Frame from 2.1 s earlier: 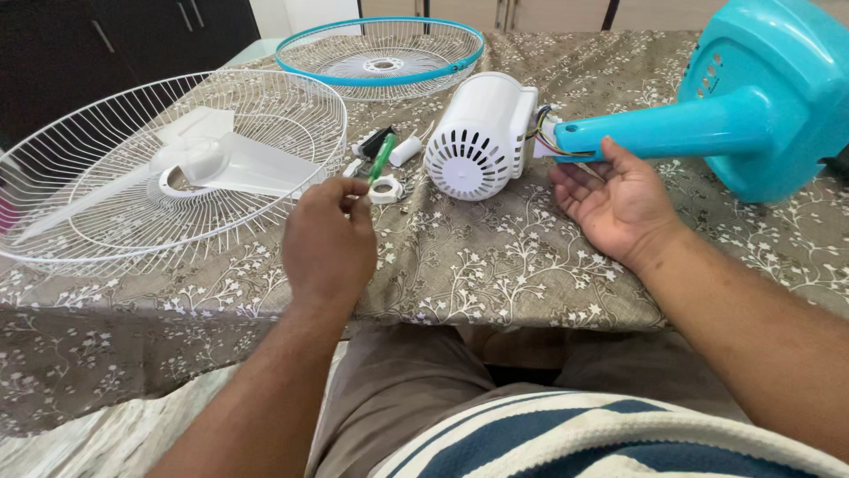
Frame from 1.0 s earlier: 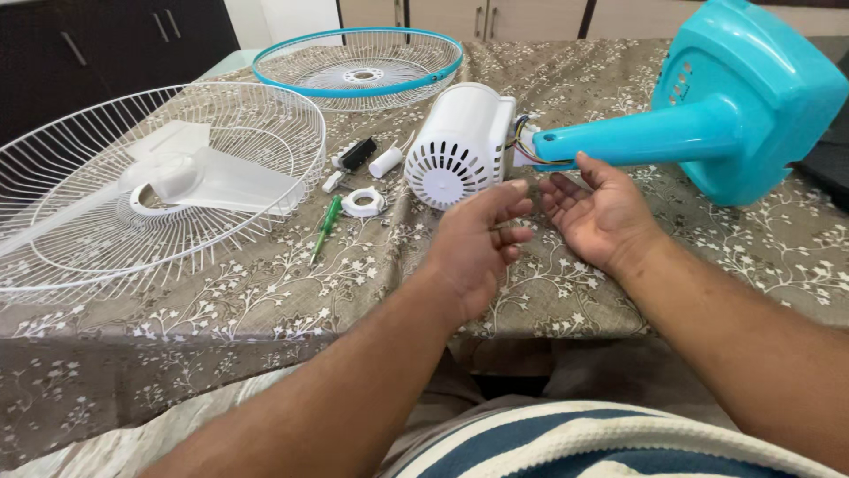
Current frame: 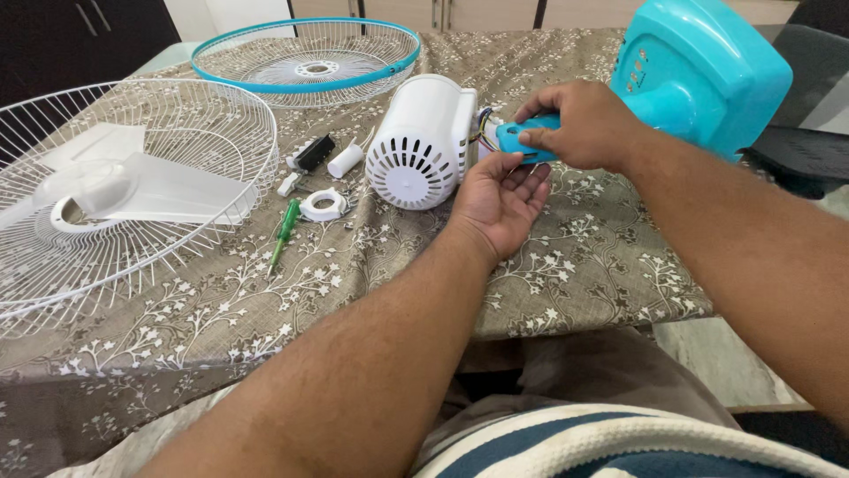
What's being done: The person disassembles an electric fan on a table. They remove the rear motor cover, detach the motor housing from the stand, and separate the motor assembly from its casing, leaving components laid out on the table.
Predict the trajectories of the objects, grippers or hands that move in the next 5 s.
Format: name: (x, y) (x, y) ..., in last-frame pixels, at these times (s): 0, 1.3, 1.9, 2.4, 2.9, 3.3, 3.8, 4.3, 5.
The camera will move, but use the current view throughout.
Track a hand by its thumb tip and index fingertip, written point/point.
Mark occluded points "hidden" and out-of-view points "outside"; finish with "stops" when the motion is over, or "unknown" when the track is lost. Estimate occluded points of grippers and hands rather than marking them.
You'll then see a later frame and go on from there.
green screwdriver: (284, 232) (284, 232) (284, 232) (284, 232) (264, 238) (283, 223) (306, 233) (536, 123) (583, 65)
left hand: (516, 156)/(526, 149) (519, 154)/(530, 150) (494, 153)/(526, 142) (465, 177)/(515, 182) (464, 175)/(503, 189) (468, 175)/(503, 186) (515, 171)/(544, 188) (529, 158)/(533, 157) (519, 158)/(527, 154)
right hand: (525, 143)/(523, 119) (521, 146)/(520, 123) (375, 226)/(364, 201) (348, 274)/(268, 261) (331, 269)/(308, 272) (321, 274)/(302, 272) (307, 205)/(300, 188) (563, 69)/(585, 56) (552, 91)/(555, 103)

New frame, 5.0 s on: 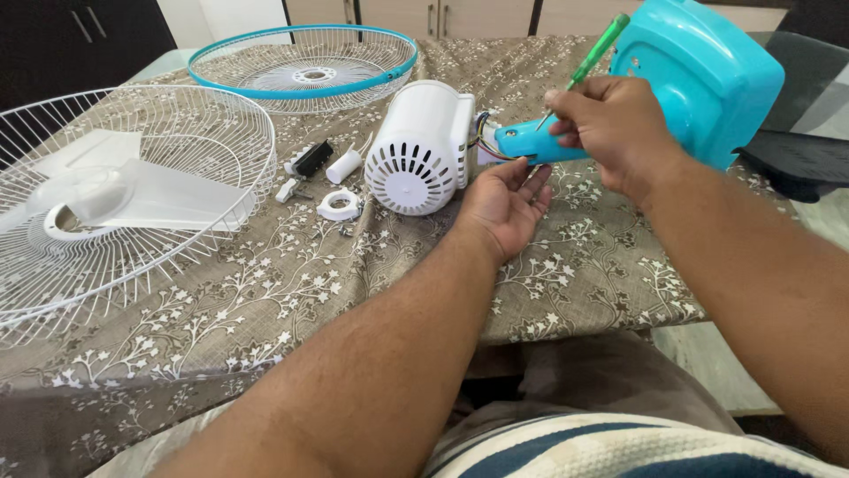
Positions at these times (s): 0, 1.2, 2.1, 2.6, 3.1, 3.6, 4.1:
green screwdriver: (585, 68) (540, 64) (530, 68) (527, 67) (524, 67) (513, 69) (520, 67)
right hand: (553, 93)/(556, 106) (525, 89)/(560, 18) (515, 94)/(540, 20) (513, 86)/(533, 23) (522, 67)/(530, 25) (516, 60)/(517, 27) (516, 61)/(524, 18)

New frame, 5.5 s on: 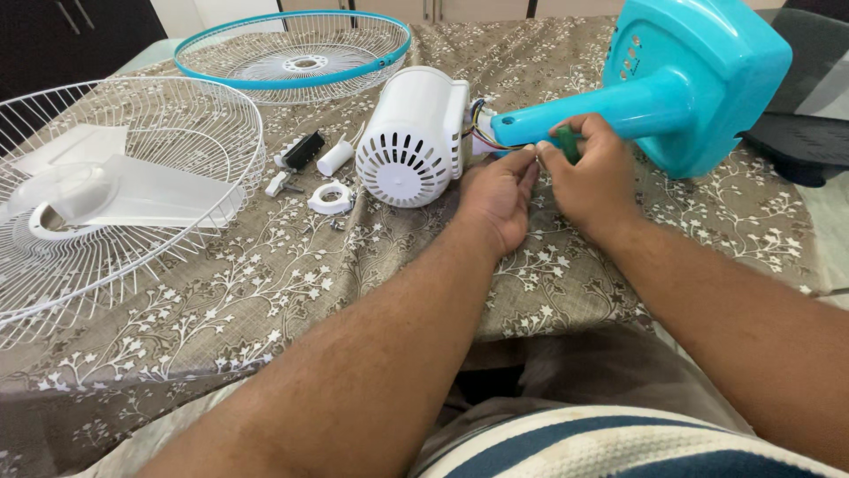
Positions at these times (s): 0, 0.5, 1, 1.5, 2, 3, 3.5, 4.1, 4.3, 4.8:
green screwdriver: (566, 142) (562, 108) (528, 100) (561, 71) (590, 160) (543, 185) (539, 193) (530, 205) (528, 207) (504, 191)
long metal bolt: hidden hidden hidden hidden (548, 166) hidden hidden (315, 235) stops
left hand: (529, 151)/(526, 148) (478, 127)/(512, 130) (480, 122)/(515, 127) (487, 125)/(519, 134) (526, 142)/(541, 155) (326, 183)/(320, 193) (297, 239)/(299, 228) (312, 254)/(303, 218) (310, 254)/(302, 221) (374, 217)/(365, 213)
right hand: (542, 142)/(561, 130) (529, 124)/(543, 113) (507, 127)/(512, 108) (527, 66)/(537, 82) (569, 142)/(577, 152) (522, 195)/(542, 186) (517, 202)/(538, 194) (513, 214)/(532, 205) (511, 216)/(532, 205) (524, 206)/(505, 182)

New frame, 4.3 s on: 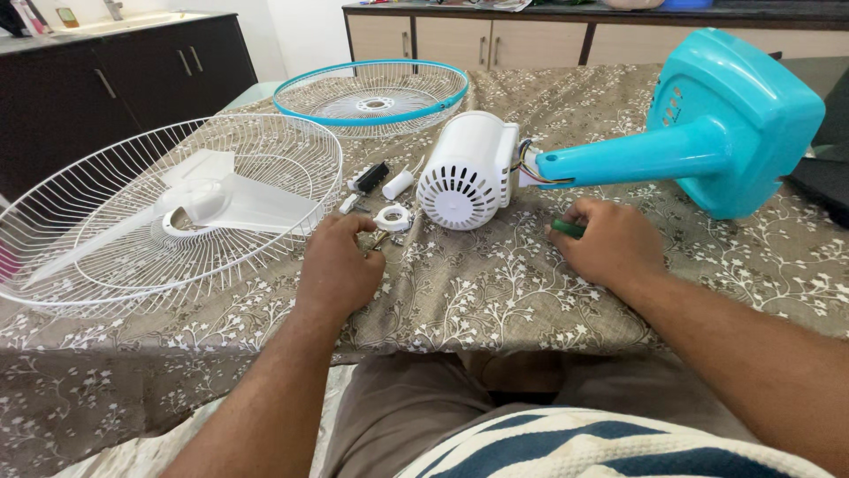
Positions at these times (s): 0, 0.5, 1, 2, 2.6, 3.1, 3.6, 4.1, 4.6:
green screwdriver: (568, 228) (545, 212) (523, 228) (336, 247) stops
left hand: (374, 256)/(369, 228) (431, 226)/(423, 223) (513, 232)/(508, 222) (342, 264)/(324, 274) (508, 246)/(496, 245) (551, 178)/(554, 189) (524, 162)/(553, 169) (521, 159)/(543, 167) (518, 157)/(546, 166)
right hand: (551, 235)/(571, 226) (562, 225)/(546, 203) (535, 238)/(542, 222) (540, 234)/(557, 238) (545, 231)/(562, 231) (573, 202)/(578, 214) (572, 201)/(576, 213) (614, 141)/(599, 164) (616, 148)/(601, 158)

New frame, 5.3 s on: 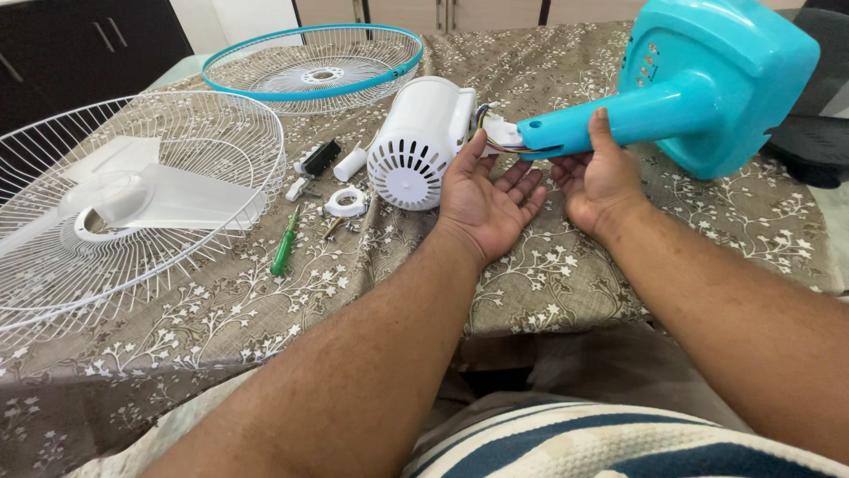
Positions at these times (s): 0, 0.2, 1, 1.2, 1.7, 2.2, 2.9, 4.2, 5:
white fan motor housing with wires: (422, 142) (422, 142) (425, 141) (425, 141) (434, 141) (445, 140) stops
left hand: (477, 132)/(507, 138) (477, 130)/(508, 138) (537, 142)/(557, 151) (524, 143)/(545, 151) (521, 144)/(544, 148) (560, 162)/(566, 153) (586, 208)/(548, 154) (567, 234)/(545, 227) (575, 186)/(569, 191)
right hand: (603, 111)/(580, 123) (613, 112)/(592, 120) (578, 126)/(574, 132) (573, 129)/(572, 131) (595, 118)/(596, 115) (560, 143)/(571, 133) (592, 124)/(588, 126) (578, 129)/(586, 125) (594, 128)/(586, 124)

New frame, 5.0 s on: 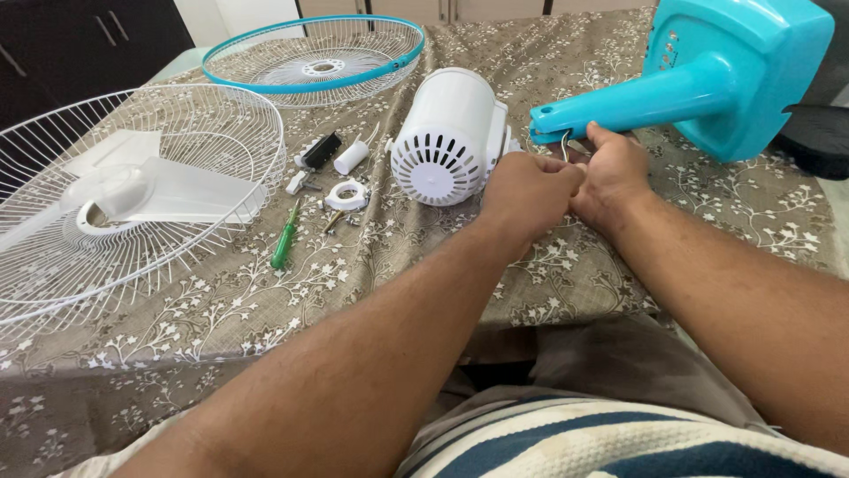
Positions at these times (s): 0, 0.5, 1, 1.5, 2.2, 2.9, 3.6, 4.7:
turquoise fan stand with base: (706, 86) (706, 84) (706, 87) (692, 88) (690, 69) (696, 80) stops
left hand: (578, 177)/(571, 182) (532, 209)/(524, 193) (544, 236)/(512, 241) (536, 217)/(498, 249) (464, 186)/(396, 132) (456, 175)/(382, 135) (448, 178)/(382, 128) (436, 164)/(361, 162)
right hand: (597, 118)/(588, 115) (581, 116)/(594, 115) (586, 117)/(588, 118) (617, 110)/(592, 119) (603, 89)/(590, 97) (482, 208)/(512, 199) (517, 236)/(523, 224) (461, 196)/(494, 175)

